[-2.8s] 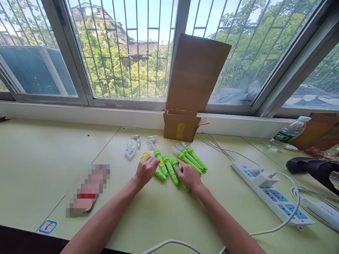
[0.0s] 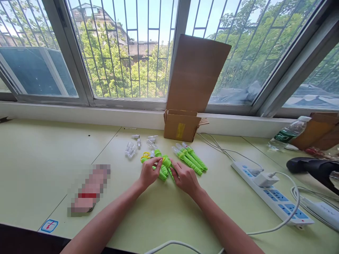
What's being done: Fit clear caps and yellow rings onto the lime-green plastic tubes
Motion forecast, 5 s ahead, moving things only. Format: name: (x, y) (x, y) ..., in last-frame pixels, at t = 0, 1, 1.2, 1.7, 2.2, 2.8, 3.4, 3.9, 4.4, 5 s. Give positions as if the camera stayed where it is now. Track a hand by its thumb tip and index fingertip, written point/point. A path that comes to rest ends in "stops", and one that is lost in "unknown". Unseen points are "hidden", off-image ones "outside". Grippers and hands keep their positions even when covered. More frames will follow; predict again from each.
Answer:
left hand: (162, 162)/(165, 161) (167, 165)/(165, 162) (168, 166)/(166, 164) (168, 168)/(165, 166) (168, 168)/(165, 167) (167, 170)/(168, 168) (166, 170)/(167, 167) stops

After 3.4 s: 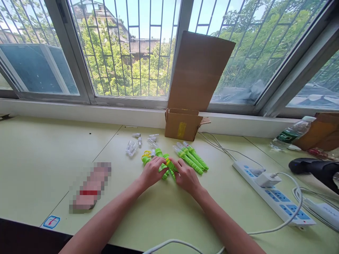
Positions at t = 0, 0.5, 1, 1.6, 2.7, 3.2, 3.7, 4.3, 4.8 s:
lime-green plastic tube: (174, 168) (174, 167) (174, 168) (175, 167) (175, 168) (175, 168) (175, 169) (175, 170) (175, 176)
right hand: (177, 171)/(169, 158) (174, 171)/(169, 159) (174, 170)/(168, 158) (174, 170)/(170, 158) (173, 171)/(169, 159) (172, 170)/(170, 157) (170, 168)/(169, 157) stops

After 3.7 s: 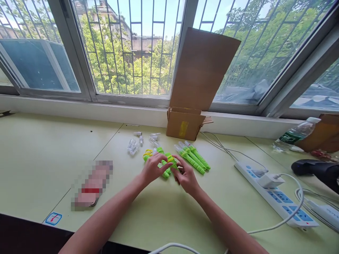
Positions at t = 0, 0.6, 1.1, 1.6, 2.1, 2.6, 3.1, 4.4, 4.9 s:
lime-green plastic tube: (177, 169) (177, 169) (177, 175) (179, 180) (179, 180) (180, 180) (180, 181) (177, 170) (179, 178)

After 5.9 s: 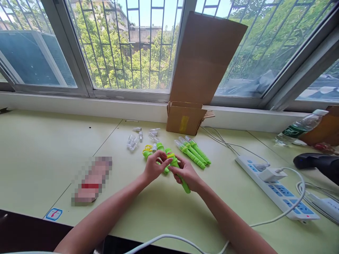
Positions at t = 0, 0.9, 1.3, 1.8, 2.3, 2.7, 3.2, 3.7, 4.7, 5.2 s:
lime-green plastic tube: (180, 174) (178, 170) (176, 164) (177, 168) (176, 163) (177, 163) (176, 164) (177, 166) (175, 163) (175, 164)
right hand: (169, 167)/(166, 156) (169, 165)/(171, 149) (169, 164)/(168, 155) (171, 163)/(167, 162) (169, 165)/(167, 163) (171, 163)/(170, 161) (170, 163)/(174, 171) (169, 166)/(171, 170) (169, 164)/(169, 166) (170, 164)/(173, 170)

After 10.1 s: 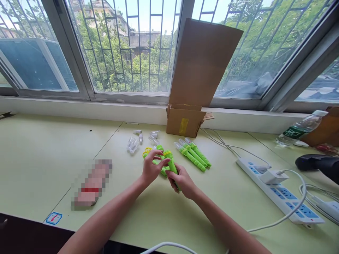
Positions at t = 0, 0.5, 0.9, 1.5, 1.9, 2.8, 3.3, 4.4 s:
right hand: (165, 171)/(167, 171) (168, 169)/(167, 162) (170, 169)/(168, 164) (171, 170)/(169, 172) (173, 169)/(174, 174) (172, 171)/(172, 167) (171, 174)/(172, 174) (172, 171)/(171, 167)

